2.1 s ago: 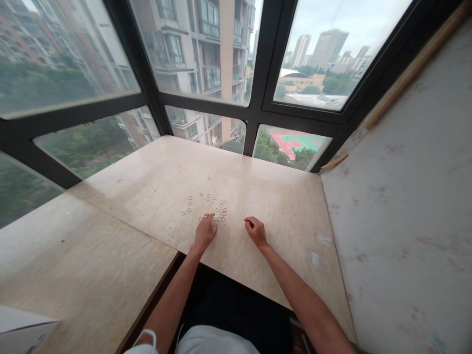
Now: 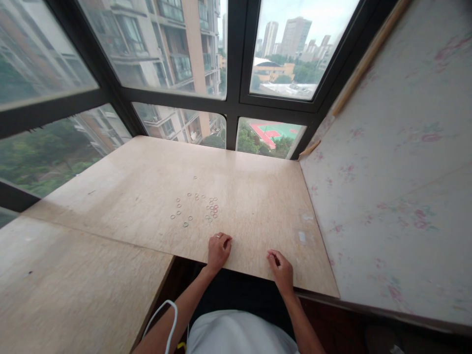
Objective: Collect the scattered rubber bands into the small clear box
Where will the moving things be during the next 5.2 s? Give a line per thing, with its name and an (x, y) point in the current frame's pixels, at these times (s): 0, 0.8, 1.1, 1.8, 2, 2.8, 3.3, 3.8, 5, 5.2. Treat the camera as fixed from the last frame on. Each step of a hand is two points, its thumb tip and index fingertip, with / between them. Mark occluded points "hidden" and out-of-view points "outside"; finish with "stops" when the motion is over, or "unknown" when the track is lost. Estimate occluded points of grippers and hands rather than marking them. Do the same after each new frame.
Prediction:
red rubber band: hidden hidden hidden hidden hidden (230, 209) (230, 209) (231, 211) (277, 230) (289, 237)
left hand: (228, 240)/(231, 240) (210, 208)/(209, 203) (223, 207)/(226, 205) (225, 211)/(227, 211) (226, 210)/(227, 212) (225, 227)/(228, 225) (233, 236)/(236, 236) stops
right hand: (270, 254)/(268, 252) (269, 251)/(267, 249) (270, 250)/(267, 248) (271, 249)/(268, 248) (271, 249)/(268, 248) (271, 249)/(268, 248) (265, 244)/(263, 241) (233, 213)/(230, 207) (280, 227)/(279, 231) (291, 237)/(290, 240)

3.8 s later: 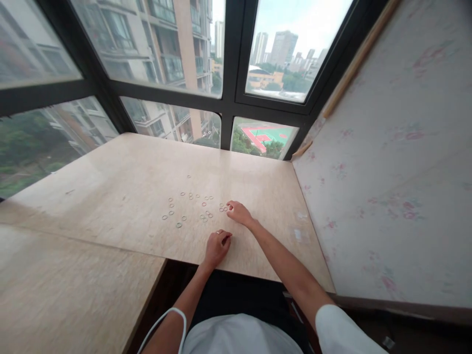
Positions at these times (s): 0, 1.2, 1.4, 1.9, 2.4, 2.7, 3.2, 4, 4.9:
red rubber band: (228, 210) (274, 228) (285, 235) (305, 231) (299, 225) (297, 228) stops
left hand: (229, 238)/(232, 237) (230, 236)/(232, 236) (231, 236)/(232, 236) (232, 235)/(232, 235) (232, 235)/(232, 235) (232, 235)/(232, 235) (230, 236)/(233, 236) (210, 215)/(209, 213) (215, 218)/(214, 222)
right hand: (230, 213)/(226, 207) (278, 225)/(277, 230) (289, 235)/(288, 237) (309, 228)/(307, 230) (302, 224)/(302, 226) (302, 224)/(302, 225) (268, 246)/(265, 247) (270, 254)/(265, 254) (269, 254)/(265, 254)

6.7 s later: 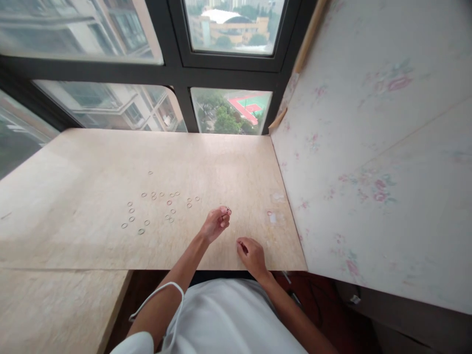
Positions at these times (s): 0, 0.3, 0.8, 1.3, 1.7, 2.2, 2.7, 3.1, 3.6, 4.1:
red rubber band: (229, 210) (263, 216) (271, 212) hidden hidden hidden hidden hidden hidden hidden
red rubber band: (189, 206) (189, 206) (189, 206) (189, 206) (189, 206) (189, 208) (193, 210) (216, 207) (267, 208) (274, 211)
left hand: (228, 211)/(225, 214) (263, 215)/(260, 215) (270, 212)/(272, 212) (242, 215)/(244, 215) (200, 233)/(203, 232) stops
right hand: (239, 244)/(236, 244) (243, 241)/(238, 240) (245, 239)/(242, 243) (244, 241)/(240, 239) (229, 225)/(227, 222) (189, 209)/(188, 209) (190, 215)/(192, 214) (213, 210)/(217, 210) (265, 206)/(268, 207) (274, 213)/(275, 209)

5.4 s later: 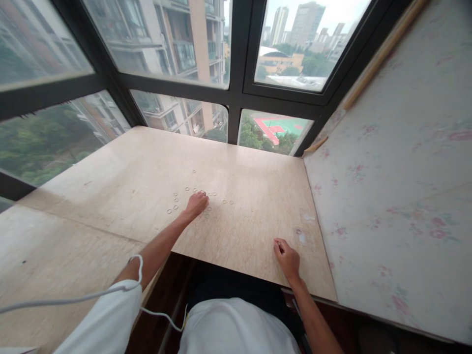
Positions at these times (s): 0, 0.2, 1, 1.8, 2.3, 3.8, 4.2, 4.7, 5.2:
red rubber band: (206, 201) (207, 201) (249, 207) (301, 228) hidden hidden hidden hidden hidden
red rubber band: (187, 189) (187, 189) (187, 189) (187, 189) (187, 189) (186, 190) (186, 196) (219, 199) (302, 224)
left hand: (209, 200)/(208, 204) (208, 200)/(207, 204) (246, 203)/(249, 210) (304, 231)/(301, 230) (301, 230)/(299, 228) (209, 238)/(213, 237) (209, 238)/(213, 238) (210, 237)/(215, 237) (219, 234)/(220, 234)
right hand: (277, 243)/(273, 241) (277, 244)/(274, 241) (279, 243)/(274, 239) (281, 243)/(278, 246) (281, 243)/(276, 244) (183, 194)/(186, 190) (186, 201)/(187, 201) (220, 199)/(221, 202) (301, 224)/(300, 225)

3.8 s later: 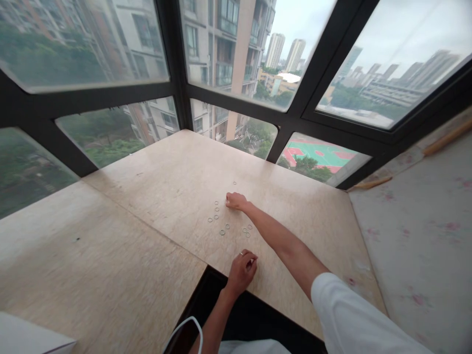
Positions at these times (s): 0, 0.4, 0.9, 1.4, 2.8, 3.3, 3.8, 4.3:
red rubber band: (227, 200) (230, 207) (271, 221) (370, 275) hidden hidden hidden hidden
left hand: (255, 261)/(259, 261) (255, 261)/(259, 262) (257, 260)/(260, 261) (264, 259)/(264, 258) (269, 265)/(271, 264) (259, 253)/(259, 253) (249, 231)/(248, 229) (255, 226)/(251, 232)
right hand: (225, 203)/(227, 200) (230, 212)/(231, 213) (275, 221)/(275, 224) (374, 276)/(369, 276) (339, 288)/(332, 290) (340, 283)/(332, 283) (332, 282)/(323, 280) (330, 281)/(320, 278)

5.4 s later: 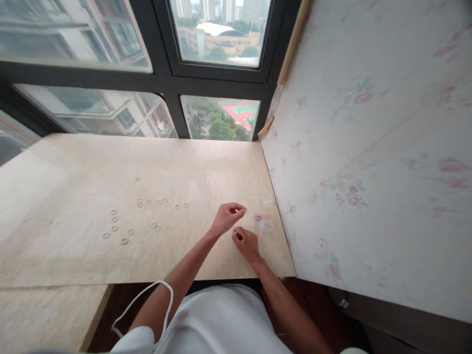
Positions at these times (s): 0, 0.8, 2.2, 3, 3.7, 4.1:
red rubber band: (186, 205) (186, 205) (192, 202) (269, 217) hidden hidden
left hand: (241, 209)/(242, 211) (234, 214)/(237, 213) (197, 238)/(202, 236) (200, 238)/(204, 236) (180, 237)/(185, 235) (113, 228)/(115, 223)
right hand: (236, 232)/(234, 232) (237, 232)/(234, 231) (189, 202)/(192, 206) (270, 217)/(269, 214) (242, 238)/(241, 232) (238, 237)/(240, 234)

